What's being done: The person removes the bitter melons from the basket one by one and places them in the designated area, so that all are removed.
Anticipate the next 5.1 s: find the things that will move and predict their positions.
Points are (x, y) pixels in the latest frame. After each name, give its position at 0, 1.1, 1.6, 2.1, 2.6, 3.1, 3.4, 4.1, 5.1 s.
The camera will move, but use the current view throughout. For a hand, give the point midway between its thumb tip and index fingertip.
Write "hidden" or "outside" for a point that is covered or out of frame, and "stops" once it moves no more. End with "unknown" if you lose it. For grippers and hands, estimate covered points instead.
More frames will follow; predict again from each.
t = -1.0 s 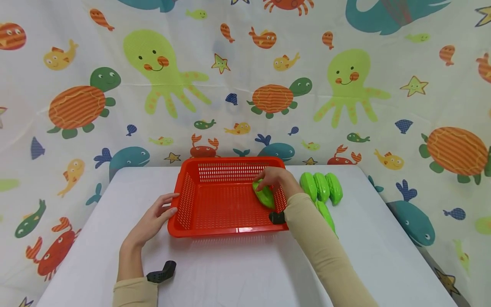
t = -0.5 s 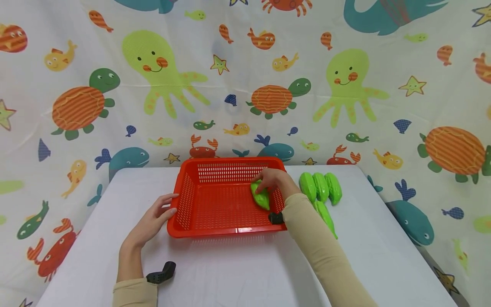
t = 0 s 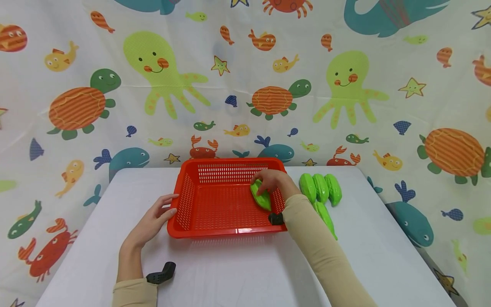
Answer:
green toy bitter melon: (260, 195) (259, 197) (259, 197) (259, 197) (254, 187) (259, 181) (265, 181) (289, 191) (335, 211)
right hand: (250, 191) (247, 194) (246, 194) (246, 193) (244, 180) (250, 173) (257, 172) (285, 181) (336, 201)

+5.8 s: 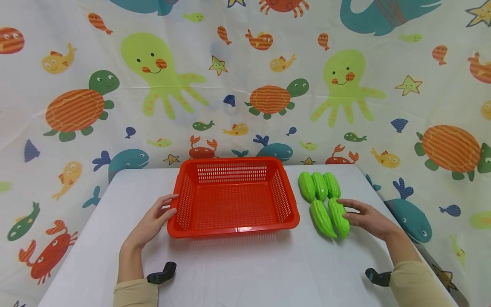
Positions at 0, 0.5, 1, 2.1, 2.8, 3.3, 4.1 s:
right hand: (338, 210) (339, 212) (338, 214) (336, 212) (338, 211) (345, 210) (346, 193)

